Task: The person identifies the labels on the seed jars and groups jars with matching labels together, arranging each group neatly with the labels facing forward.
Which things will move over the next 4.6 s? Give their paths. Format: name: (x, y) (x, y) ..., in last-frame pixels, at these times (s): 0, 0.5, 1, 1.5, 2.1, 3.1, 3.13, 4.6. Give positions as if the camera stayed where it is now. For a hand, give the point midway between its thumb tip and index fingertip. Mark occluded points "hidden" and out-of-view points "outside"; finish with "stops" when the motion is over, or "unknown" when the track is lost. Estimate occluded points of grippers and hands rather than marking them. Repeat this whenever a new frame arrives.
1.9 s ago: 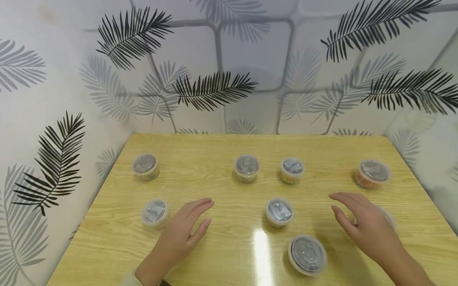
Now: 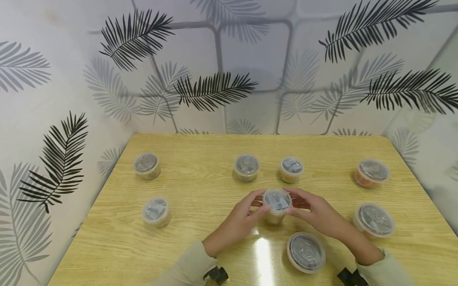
small seed jar with yellow label and silver lid: (276, 205) (272, 195) (269, 194) (264, 193) (266, 195) (265, 194) (265, 194) (263, 200)
left hand: (267, 194) (261, 186) (263, 185) (252, 179) (256, 182) (258, 181) (257, 181) (256, 185)
right hand: (281, 195) (277, 184) (272, 182) (273, 183) (274, 183) (275, 184) stops

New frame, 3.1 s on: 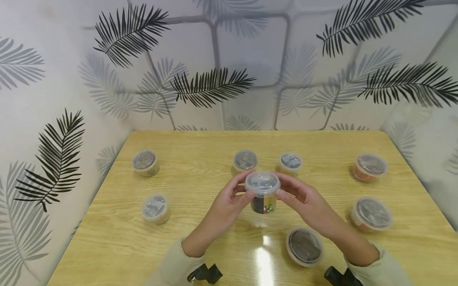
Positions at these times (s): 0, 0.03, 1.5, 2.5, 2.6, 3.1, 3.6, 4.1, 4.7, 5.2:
small seed jar with yellow label and silver lid: (263, 191) (262, 191) (261, 196) (263, 201) (263, 201) (263, 197) (263, 193) (268, 188) (269, 186) (269, 182)
left hand: (255, 177) (254, 177) (253, 182) (261, 187) (261, 188) (256, 186) (257, 183) (263, 178) (264, 176) (263, 174)
right hand: (272, 180) (272, 180) (270, 183) (267, 188) (266, 189) (270, 187) (269, 185) (272, 181) stops

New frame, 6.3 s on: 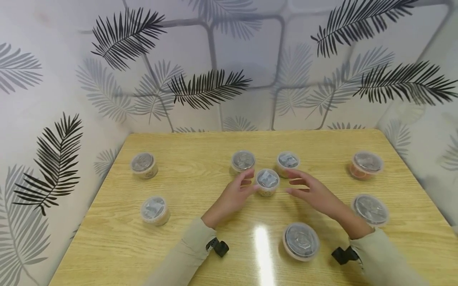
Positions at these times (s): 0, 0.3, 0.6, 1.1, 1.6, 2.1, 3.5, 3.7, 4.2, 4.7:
seed jar with pale label and gray lid: (243, 163) (243, 163) (243, 163) (243, 163) (243, 164) (237, 155) (246, 172) (246, 174) (243, 177) (242, 179)
left hand: (256, 173) (238, 165) (228, 155) (234, 157) (235, 158) (230, 150) (238, 161) (239, 163) (238, 166) (238, 169)
right hand: (283, 176) (296, 174) (289, 162) (256, 154) (246, 158) (242, 148) (254, 160) (254, 163) (250, 169) (249, 171)

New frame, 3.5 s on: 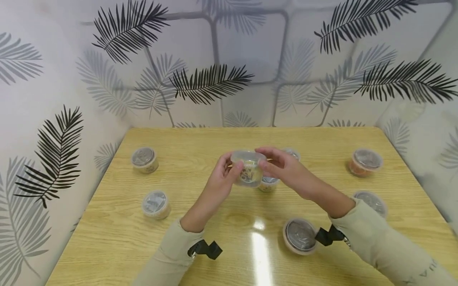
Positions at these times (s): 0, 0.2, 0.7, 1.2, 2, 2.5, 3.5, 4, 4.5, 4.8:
seed jar with pale label and gray lid: (248, 168) (248, 170) (245, 173) (244, 174) (232, 176) (209, 170) (193, 169) stops
left hand: (240, 156) (241, 158) (240, 162) (239, 165) (229, 165) (211, 159) (191, 158) (189, 150) (228, 141) (256, 148)
right hand: (256, 156) (256, 159) (252, 164) (250, 167) (238, 169) (216, 165) (198, 165) (207, 158) (274, 136) (296, 143)

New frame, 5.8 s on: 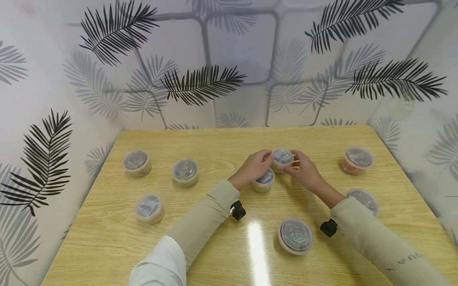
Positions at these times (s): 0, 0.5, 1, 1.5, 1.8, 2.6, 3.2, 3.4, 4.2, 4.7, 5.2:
small seed jar with yellow label and silver lid: (282, 160) (283, 147) (280, 145) (270, 163) (267, 174) (262, 186) (261, 185) (260, 185) (262, 189) stops
left hand: (271, 153) (272, 142) (267, 142) (257, 156) (254, 164) (254, 177) (248, 175) (248, 176) (254, 177) (250, 176) (255, 178)
right hand: (282, 157) (285, 143) (283, 142) (276, 159) (274, 171) (267, 181) (269, 180) (269, 180) stops

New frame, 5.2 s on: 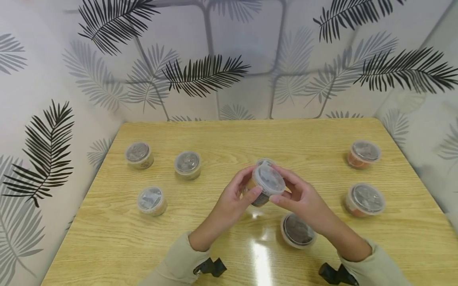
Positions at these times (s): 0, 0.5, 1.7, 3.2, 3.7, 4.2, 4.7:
small seed jar with yellow label and silver lid: (266, 184) (265, 182) (265, 181) (273, 174) (289, 167) (294, 164) (294, 165)
left hand: (258, 173) (254, 170) (254, 169) (262, 164) (280, 159) (285, 156) (287, 157)
right hand: (270, 178) (270, 177) (271, 175) (283, 169) (293, 161) (299, 159) (300, 158)

